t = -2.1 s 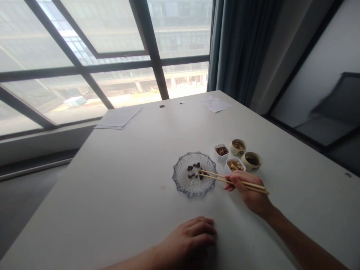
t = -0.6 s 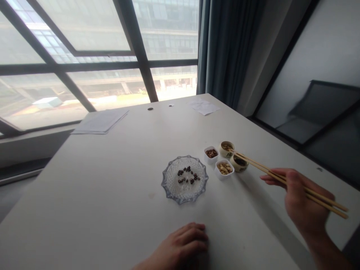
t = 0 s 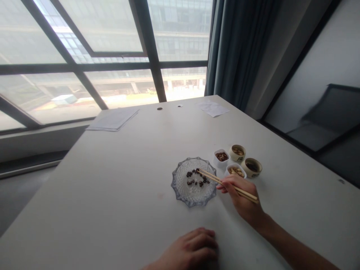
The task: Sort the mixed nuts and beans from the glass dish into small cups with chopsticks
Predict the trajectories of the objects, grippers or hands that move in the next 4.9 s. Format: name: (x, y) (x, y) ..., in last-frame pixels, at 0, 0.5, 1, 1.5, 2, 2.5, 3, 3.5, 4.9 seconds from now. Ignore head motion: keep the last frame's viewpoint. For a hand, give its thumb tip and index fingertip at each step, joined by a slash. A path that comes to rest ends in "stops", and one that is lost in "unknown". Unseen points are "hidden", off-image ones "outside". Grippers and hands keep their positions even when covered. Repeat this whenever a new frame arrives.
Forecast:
pair of wooden chopsticks: (228, 185) (251, 192) (323, 206) (224, 187) (224, 194) (221, 199) (228, 206) (312, 205) (275, 194)
small dark bean: hidden hidden hidden hidden (198, 171) (199, 172) (201, 171) hidden (240, 165)
right hand: (224, 182)/(220, 188) (248, 185)/(240, 188) (318, 189)/(300, 188) (218, 183)/(215, 191) (218, 189)/(214, 195) (216, 196)/(210, 197) (224, 200)/(217, 201) (298, 195)/(289, 196) (267, 191)/(262, 190)

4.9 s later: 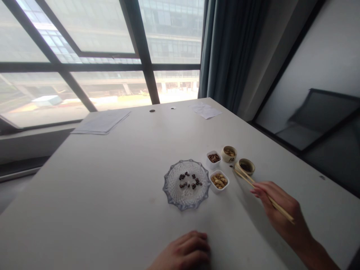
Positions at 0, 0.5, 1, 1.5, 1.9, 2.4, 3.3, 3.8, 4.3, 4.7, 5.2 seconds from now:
pair of wooden chopsticks: (263, 194) (265, 192) (273, 200) (282, 206) (269, 204) (268, 203) (273, 204) (308, 198) (233, 193) (218, 184) (219, 187)
white square cup of pale nuts: (219, 181) (219, 181) (219, 181) (219, 181) (219, 181) (219, 181) (219, 181) (227, 173) stops
small dark bean: (231, 167) (232, 169) (234, 172) (240, 175) (240, 175) (240, 175) (237, 175) hidden hidden hidden hidden
left hand: outside/(212, 268) outside/(213, 268) outside/(212, 267) (214, 242)/(221, 210) (225, 219)/(224, 195) (227, 215)/(224, 192) (226, 215)/(224, 192) (233, 211)/(228, 186) (202, 243)/(217, 231) (205, 251)/(217, 237) (208, 250)/(216, 238)
right hand: (256, 190)/(251, 190) (263, 185)/(256, 185) (271, 193)/(264, 193) (285, 202)/(273, 201) (269, 201)/(259, 201) (271, 198)/(259, 199) (279, 200)/(265, 201) (310, 190)/(293, 190) (235, 190)/(223, 193) (216, 179)/(210, 185) (218, 182)/(212, 187)

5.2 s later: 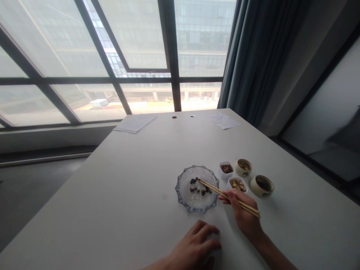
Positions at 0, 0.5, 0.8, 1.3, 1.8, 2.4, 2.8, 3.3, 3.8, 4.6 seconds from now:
pair of wooden chopsticks: (229, 197) (317, 220) (344, 232) (244, 204) (236, 200) (235, 200) (243, 201) (334, 218) (327, 213) (238, 194)
left hand: (210, 261)/(220, 251) (204, 256)/(220, 250) (202, 255)/(220, 250) (206, 260)/(220, 254) (209, 261)/(220, 255) (209, 262)/(220, 255) (208, 261)/(220, 255) (203, 257)/(220, 254) (203, 259)/(221, 255) (207, 264)/(221, 256)
right hand: (228, 191)/(221, 196) (310, 205)/(295, 201) (329, 212)/(314, 209) (237, 196)/(232, 206) (230, 194)/(229, 207) (229, 194)/(227, 207) (240, 192)/(235, 200) (325, 204)/(318, 204) (312, 196)/(309, 201) (228, 185)/(230, 200)

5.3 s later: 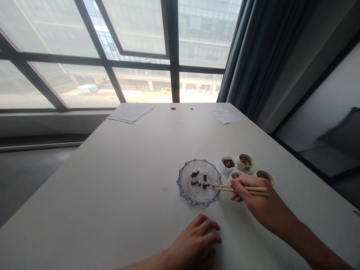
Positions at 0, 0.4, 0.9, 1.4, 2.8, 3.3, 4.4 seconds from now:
pair of wooden chopsticks: (241, 190) (240, 190) (334, 197) (342, 212) (240, 188) (240, 187) (265, 196)
right hand: (230, 178)/(232, 196) (227, 179)/(232, 196) (326, 183)/(319, 186) (328, 196)/(324, 200) (234, 180)/(232, 190) (234, 179)/(230, 187) (259, 186)/(251, 191)

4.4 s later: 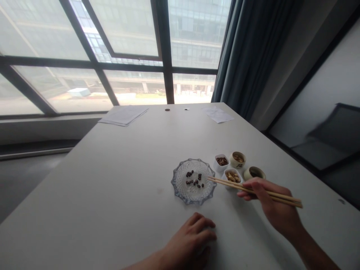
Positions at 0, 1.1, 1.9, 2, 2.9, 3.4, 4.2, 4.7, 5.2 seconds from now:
pair of wooden chopsticks: (255, 191) (220, 189) (320, 215) (313, 208) (218, 190) (221, 192) (226, 188) (308, 210) (221, 189)
left hand: (204, 251)/(216, 244) (214, 254)/(216, 245) (200, 244)/(215, 243) (200, 246)/(215, 244) (205, 252)/(217, 245) (205, 253)/(217, 246) (204, 252)/(217, 246) (202, 246)/(217, 245) (205, 252)/(217, 247)
right hand: (249, 182)/(243, 186) (216, 181)/(212, 187) (317, 198)/(303, 200) (310, 194)/(295, 196) (217, 183)/(212, 188) (219, 185)/(213, 188) (230, 181)/(224, 184) (313, 198)/(299, 199) (219, 185)/(214, 188)

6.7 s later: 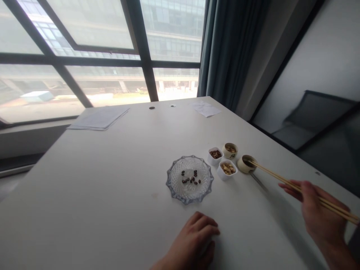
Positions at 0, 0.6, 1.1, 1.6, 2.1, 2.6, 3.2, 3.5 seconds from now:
pair of wooden chopsticks: (304, 191) (235, 198) (231, 200) (229, 198) (229, 196) (227, 191) (227, 193) (228, 189)
left hand: (208, 247)/(221, 240) (208, 247)/(221, 239) (209, 248)/(222, 239) (209, 248)/(222, 238) (209, 248)/(222, 239) (209, 247)/(221, 239) (218, 245)/(221, 238) (222, 247)/(220, 238)
right hand: (304, 179)/(295, 182) (224, 186)/(222, 200) (221, 191)/(219, 203) (222, 190)/(217, 198) (223, 186)/(218, 195) (222, 184)/(217, 190) (219, 189)/(215, 190) (220, 186)/(215, 189)

